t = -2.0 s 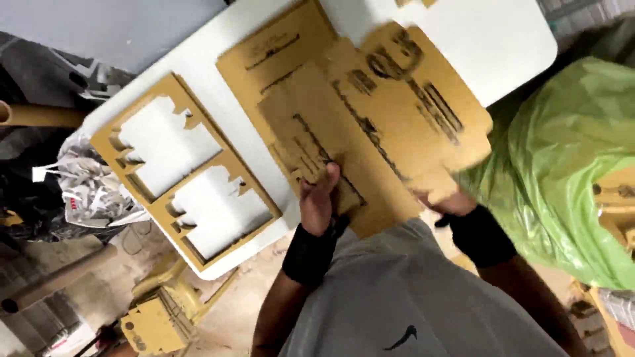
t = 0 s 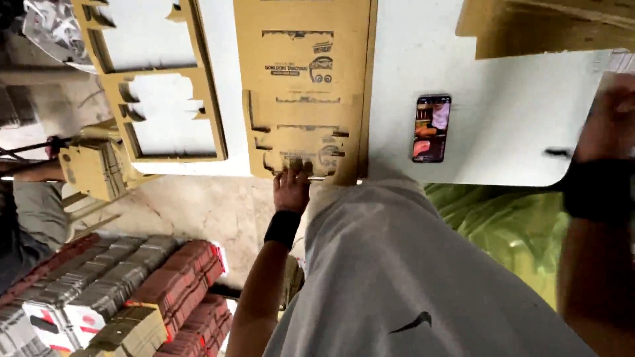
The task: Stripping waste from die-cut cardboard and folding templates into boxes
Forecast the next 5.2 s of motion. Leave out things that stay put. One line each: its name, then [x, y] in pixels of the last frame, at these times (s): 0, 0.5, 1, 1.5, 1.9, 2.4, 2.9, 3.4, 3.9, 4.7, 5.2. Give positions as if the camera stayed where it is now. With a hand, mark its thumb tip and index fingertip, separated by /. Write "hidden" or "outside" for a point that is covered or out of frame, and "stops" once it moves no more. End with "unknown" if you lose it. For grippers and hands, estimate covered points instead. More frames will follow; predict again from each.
half-stripped die-cut cardboard sheets: [304, 85] [294, 98] [240, 97] [324, 236] [160, 68] [267, 180] [268, 105] [298, 90] [310, 87] [305, 91] [304, 88]
left hand: [309, 183]/[305, 175] [294, 178]/[289, 176] [192, 114]/[197, 124] outside [41, 319]/[37, 220] outside [145, 98]/[181, 66] [252, 31]/[252, 42] [260, 83]/[246, 82] [253, 83]/[242, 85] [262, 151]/[251, 135]
right hand: [631, 75]/[624, 78] [434, 189]/[430, 184] [347, 187]/[344, 185] [274, 211]/[327, 177] [329, 193]/[358, 174] [338, 171]/[342, 153] [344, 133]/[345, 146] [349, 122]/[353, 120] [352, 120]/[362, 120] [350, 126]/[359, 126] [354, 124]/[369, 123]

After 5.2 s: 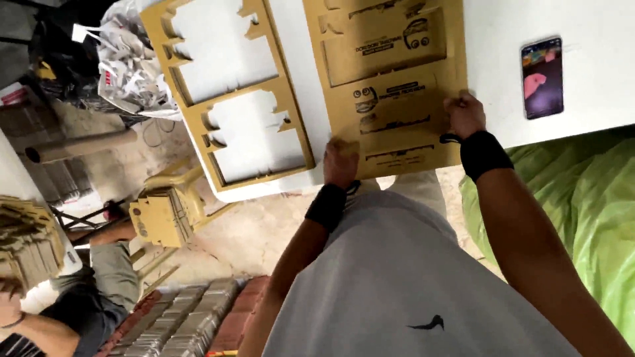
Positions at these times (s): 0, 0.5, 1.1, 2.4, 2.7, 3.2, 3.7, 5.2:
left hand: [355, 152]/[336, 140] [344, 146]/[337, 141] [349, 156]/[341, 148] [353, 168]/[340, 167] [357, 171]/[341, 177] [355, 167]/[341, 174] [364, 162]/[353, 169] [357, 177]/[367, 170]
right hand: [445, 100]/[457, 99] [445, 96]/[453, 96] [467, 98]/[466, 95] [363, 161]/[367, 166] [360, 154]/[367, 161] [353, 150]/[364, 157] [361, 152]/[368, 158] [380, 165]/[402, 166]

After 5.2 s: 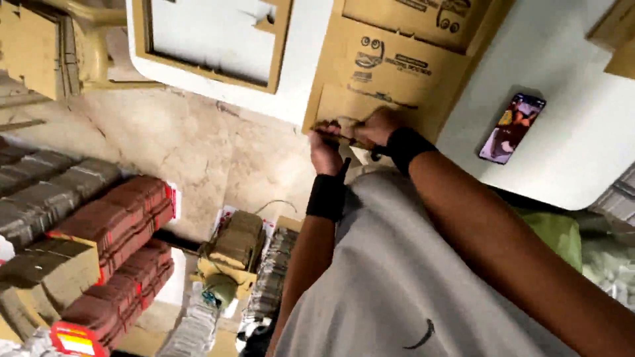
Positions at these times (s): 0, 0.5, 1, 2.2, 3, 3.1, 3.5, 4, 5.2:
half-stripped die-cut cardboard sheets: [402, 42] [396, 40] [402, 39] [387, 44] [392, 51] [399, 50] [397, 52] [399, 51] [411, 49]
left hand: [310, 130]/[324, 129] [320, 135]/[333, 142] [316, 119]/[292, 112] [372, 144]/[394, 104] [390, 149]/[435, 111] [391, 148]/[437, 111] [388, 145]/[438, 111] [393, 148]/[436, 113] [403, 147]/[432, 106]
right hand: [342, 131]/[361, 144] [342, 131]/[357, 143] [352, 130]/[364, 136] [409, 155]/[392, 155] [397, 161]/[382, 171] [404, 163]/[391, 173] [411, 161]/[386, 170] [410, 161]/[389, 172] [423, 143]/[401, 166]

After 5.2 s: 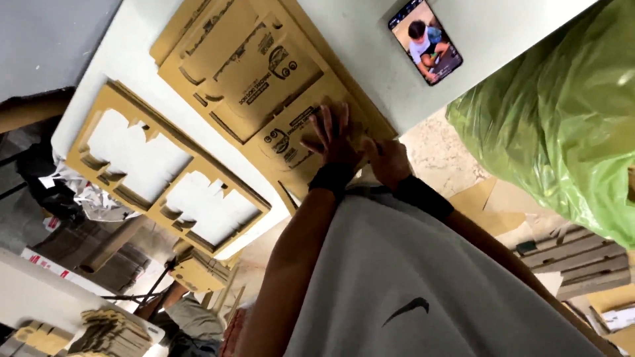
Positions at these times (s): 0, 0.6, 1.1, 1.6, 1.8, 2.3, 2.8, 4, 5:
left hand: [367, 147]/[345, 109] [366, 145]/[343, 108] [353, 142]/[342, 110] [314, 152]/[293, 131] [269, 164]/[249, 162] [262, 153]/[260, 152] [266, 152]/[271, 160] [278, 174]/[274, 177] [282, 181]/[276, 178]
right hand: [364, 142]/[375, 167] [370, 150]/[378, 148] [347, 144]/[356, 149] [372, 143]/[379, 133] [373, 141]/[385, 129] [339, 153]/[338, 148] [274, 153]/[296, 160] [277, 171]/[293, 180] [289, 169]/[298, 172]

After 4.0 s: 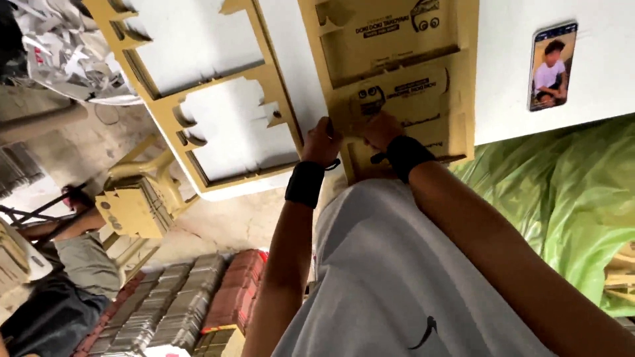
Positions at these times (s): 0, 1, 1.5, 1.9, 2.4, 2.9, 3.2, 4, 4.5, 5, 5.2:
left hand: [338, 133]/[331, 134] [345, 141]/[338, 135] [352, 142]/[337, 143] [352, 151]/[338, 153] [357, 155]/[341, 161] [357, 153]/[344, 164] [358, 142]/[361, 157] [360, 143]/[359, 157] [355, 128]/[342, 135] [358, 124]/[340, 127] [360, 126]/[338, 129]
right hand: [352, 128]/[366, 144] [357, 132]/[370, 139] [343, 131]/[363, 140] [342, 128]/[364, 137] [341, 129]/[364, 140] [339, 128]/[364, 141] [339, 130]/[365, 139] [358, 130]/[368, 134] [368, 152]/[378, 157] [368, 156]/[388, 158] [363, 133]/[382, 143]

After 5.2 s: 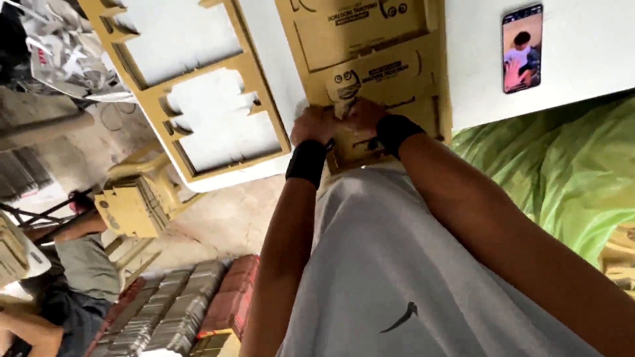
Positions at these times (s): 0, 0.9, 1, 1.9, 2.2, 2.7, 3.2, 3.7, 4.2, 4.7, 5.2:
half-stripped die-cut cardboard sheets: [369, 56] [375, 52] [381, 38] [365, 53] [368, 53] [365, 54] [367, 54] [367, 57] stops
left hand: [334, 109]/[315, 115] [329, 83]/[324, 69] [341, 66]/[344, 50] [315, 112]/[294, 119] [332, 93]/[326, 82] [370, 103]/[358, 106] [417, 63]/[347, 60] [421, 57]/[341, 66] [415, 58]/[339, 69] [406, 64]/[356, 57] [415, 56]/[343, 65]
right hand: [340, 119]/[358, 127] [344, 107]/[352, 117] [341, 103]/[352, 116] [336, 94]/[342, 112] [432, 74]/[436, 79] [437, 72]/[440, 65] [417, 76]/[437, 53] [426, 56]/[430, 61] [412, 56]/[425, 63] [402, 69]/[425, 77] [423, 83]/[431, 78]

